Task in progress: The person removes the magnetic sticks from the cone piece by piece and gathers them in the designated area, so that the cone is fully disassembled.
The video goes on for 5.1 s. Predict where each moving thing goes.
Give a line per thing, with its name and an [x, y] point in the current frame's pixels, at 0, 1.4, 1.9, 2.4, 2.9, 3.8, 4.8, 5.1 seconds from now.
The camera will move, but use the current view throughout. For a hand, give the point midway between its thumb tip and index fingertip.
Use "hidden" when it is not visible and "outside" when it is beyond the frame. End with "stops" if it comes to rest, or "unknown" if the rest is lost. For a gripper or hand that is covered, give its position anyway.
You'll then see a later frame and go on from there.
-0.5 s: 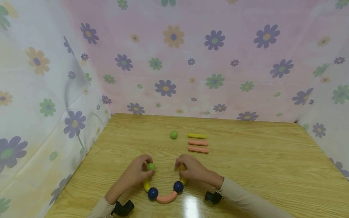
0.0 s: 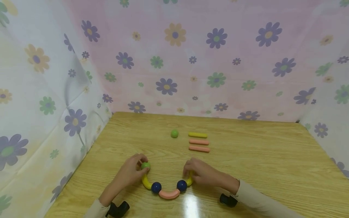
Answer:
curved yellow magnetic stick: [190, 180] [192, 190] [191, 189] [203, 178] [217, 165] [226, 145] [225, 138] [225, 137]
curved pink magnetic stick: [170, 195] [172, 193] [173, 190] stops
curved yellow magnetic stick: [146, 182] [142, 174] stops
left hand: [151, 167] [182, 189] [182, 187] stops
right hand: [192, 177] [194, 192] [193, 191] [204, 180] [220, 167] [228, 146] [227, 137] [229, 137]

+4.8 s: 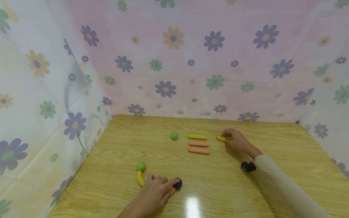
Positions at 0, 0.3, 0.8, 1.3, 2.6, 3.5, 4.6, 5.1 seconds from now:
dark blue magnetic ball: [177, 183] [177, 183] [177, 183] [177, 183] [177, 182] [193, 175] [192, 152] [182, 146]
left hand: [180, 187] [181, 187] [173, 190] [164, 195] [164, 195] [164, 196] [164, 197] [166, 195]
right hand: [227, 139] [228, 138] [223, 142] [210, 156] [179, 185] [192, 178] [192, 154] [182, 149]

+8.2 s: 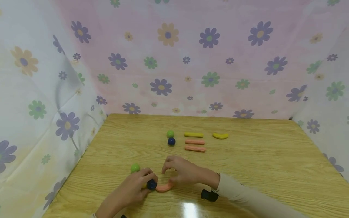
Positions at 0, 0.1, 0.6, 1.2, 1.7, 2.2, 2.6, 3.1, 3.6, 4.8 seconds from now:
curved pink magnetic stick: [164, 188] [164, 188] [167, 186] [175, 183] [194, 170] [210, 157] [218, 151] [223, 147] [223, 145] hidden
dark blue magnetic ball: [152, 185] [152, 185] [155, 184] [158, 184] stops
left hand: [157, 189] [157, 188] [160, 187] [162, 187] stops
right hand: [168, 179] [168, 181] [171, 188] [177, 185] [196, 171] [212, 159] [219, 152] [225, 148] [226, 146] [213, 149]

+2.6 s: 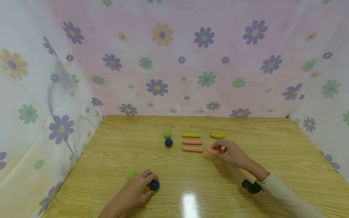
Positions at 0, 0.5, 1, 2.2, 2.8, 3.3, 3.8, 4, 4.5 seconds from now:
curved pink magnetic stick: [215, 151] [220, 147] [220, 145] hidden [219, 144] stops
dark blue magnetic ball: [154, 185] [154, 185] [154, 186] [156, 184] [156, 184] [158, 183] [159, 183] [160, 181] [160, 178]
left hand: [159, 188] [160, 188] [160, 189] [161, 187] [146, 190] [148, 191] [149, 190] [150, 189] [150, 186]
right hand: [216, 153] [222, 148] [223, 146] [210, 149] [180, 171] [162, 186] [159, 186] [159, 184] [159, 182]

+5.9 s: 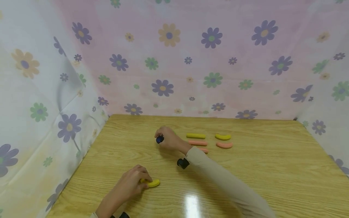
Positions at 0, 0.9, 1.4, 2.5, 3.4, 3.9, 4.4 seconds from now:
curved yellow magnetic stick: [151, 183] [151, 183] [152, 183] [152, 182] [156, 182] [164, 179] [179, 175]
green magnetic ball: hidden hidden hidden [140, 176] [144, 177] [144, 174] [147, 163]
left hand: [153, 185] [153, 185] [154, 185] [145, 181] [151, 182] [151, 178] [153, 166]
right hand: [160, 140] [162, 137] [164, 136] [160, 174] [159, 184] [166, 181] [182, 177]

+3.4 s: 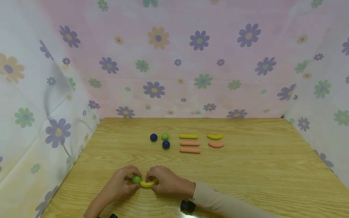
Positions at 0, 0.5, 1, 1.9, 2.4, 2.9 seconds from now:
curved yellow magnetic stick: [149, 183] [156, 180] [172, 175] [204, 163] [214, 158] [220, 154]
green magnetic ball: [137, 179] [137, 176] [140, 165] [150, 151] [153, 149] [155, 147]
left hand: [143, 183] [143, 180] [146, 168] [155, 154] [158, 150] [160, 149]
right hand: [152, 186] [159, 182] [175, 177] [207, 166] [217, 160] [224, 155]

